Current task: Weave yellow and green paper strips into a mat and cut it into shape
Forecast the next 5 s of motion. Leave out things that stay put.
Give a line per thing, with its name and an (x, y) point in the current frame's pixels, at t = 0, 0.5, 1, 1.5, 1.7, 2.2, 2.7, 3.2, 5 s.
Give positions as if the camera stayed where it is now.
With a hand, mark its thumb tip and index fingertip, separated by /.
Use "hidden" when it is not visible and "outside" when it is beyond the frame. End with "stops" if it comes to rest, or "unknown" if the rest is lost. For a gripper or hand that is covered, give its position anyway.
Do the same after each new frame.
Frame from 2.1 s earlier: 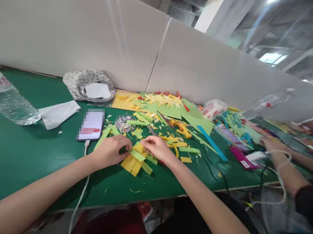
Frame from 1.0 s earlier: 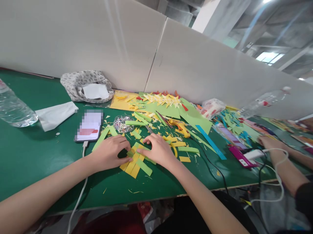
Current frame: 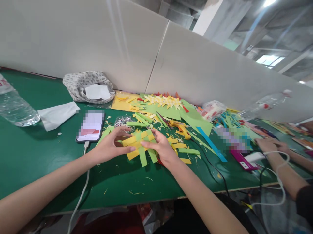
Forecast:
yellow and green woven paper mat: (140, 145) (133, 148) (136, 140) (132, 154) (133, 151) (136, 151) (138, 151) (133, 155) (123, 157)
left hand: (135, 147)/(132, 132) (129, 137)/(127, 129) (133, 144)/(132, 132) (133, 149)/(133, 149) (133, 149)/(131, 144) (133, 147)/(131, 145) (132, 148)/(130, 150) (134, 154)/(130, 153) unknown
right hand: (141, 142)/(146, 131) (134, 149)/(141, 139) (140, 141)/(145, 137) (138, 146)/(139, 141) (139, 144)/(141, 142) (136, 149)/(140, 144) (138, 144)/(141, 144) (136, 148)/(139, 140) (135, 151)/(139, 139)

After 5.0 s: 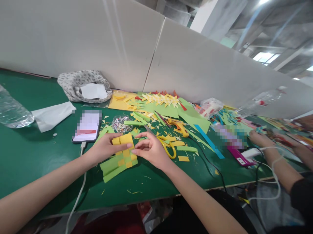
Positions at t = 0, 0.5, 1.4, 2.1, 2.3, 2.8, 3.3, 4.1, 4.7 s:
yellow and green woven paper mat: (121, 157) (121, 155) (119, 153) (119, 150) (118, 149) (119, 148) (118, 150) (127, 148) (127, 154)
right hand: (133, 150)/(136, 138) (135, 147)/(136, 137) (137, 149)/(135, 137) (132, 148)/(137, 136) (133, 147)/(138, 136) (135, 145)/(139, 136) (133, 146)/(138, 135) (138, 140)/(145, 131) (132, 151)/(137, 133)

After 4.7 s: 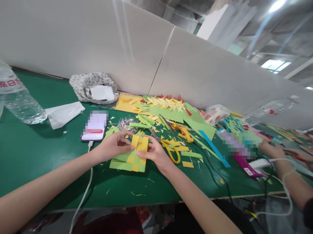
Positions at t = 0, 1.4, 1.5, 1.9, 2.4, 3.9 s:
yellow and green woven paper mat: (133, 155) (139, 142) (138, 142) (139, 144) (139, 146) (138, 148)
left hand: (135, 147)/(134, 138) (131, 143)/(131, 135) (131, 142)/(131, 135) (131, 148)/(132, 135) (130, 147)/(131, 139) (136, 148)/(133, 149)
right hand: (138, 153)/(142, 136) (144, 145)/(145, 145) (145, 145)/(145, 144) (144, 145)/(144, 146) (145, 146)/(144, 147) (142, 143)/(144, 145)

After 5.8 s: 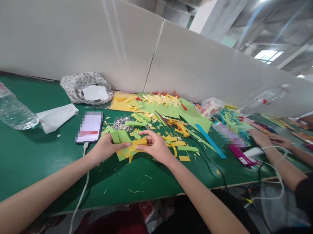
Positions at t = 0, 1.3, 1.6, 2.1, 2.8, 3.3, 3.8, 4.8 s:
right hand: (136, 148)/(138, 135) (138, 146)/(141, 132) (138, 145)/(142, 130) (135, 146)/(139, 132) (133, 150)/(135, 149) (135, 143)/(138, 143) (132, 147)/(134, 149) (131, 147)/(134, 147)

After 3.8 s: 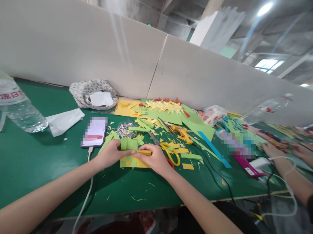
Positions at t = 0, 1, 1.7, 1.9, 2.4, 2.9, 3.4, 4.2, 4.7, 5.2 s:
yellow and green woven paper mat: (132, 155) (133, 153) (136, 153) (136, 154) (138, 157) (138, 156) (137, 157) (136, 156) stops
left hand: (134, 152)/(122, 153) (136, 151)/(132, 153) (136, 151)/(133, 152) (137, 151)/(134, 152) (135, 149)/(133, 148) (135, 153)/(132, 149) (136, 155)/(129, 155) (137, 154)/(131, 155) (137, 155)/(131, 154) (136, 155)/(133, 152)
right hand: (135, 152)/(138, 155) (135, 153)/(137, 152) (140, 147)/(141, 150) (138, 149)/(141, 150) (138, 150)/(137, 148) (138, 150)/(138, 149) (137, 151)/(136, 149) (139, 150)/(143, 150) (139, 150)/(143, 149) (137, 150)/(140, 149)

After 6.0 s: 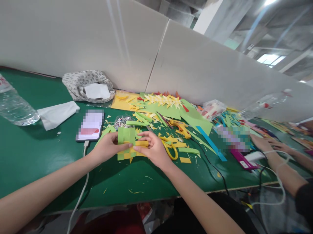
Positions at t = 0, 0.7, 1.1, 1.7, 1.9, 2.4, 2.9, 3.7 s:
yellow and green woven paper mat: (130, 145) (128, 144) (129, 144) (129, 145) (129, 143) (129, 140) (129, 139) (130, 141)
left hand: (133, 146)/(130, 143) (132, 141)/(130, 140) (133, 143)/(129, 146) (132, 144)/(129, 143) (133, 144)/(132, 138) (132, 143)/(130, 137) (132, 140)/(131, 132) (132, 144)/(130, 140)
right hand: (133, 148)/(137, 136) (140, 142)/(146, 129) (136, 146)/(140, 133) (141, 140)/(147, 126) (137, 145)/(143, 129) (140, 139)/(146, 129) (138, 141)/(146, 125) (135, 145)/(143, 129)

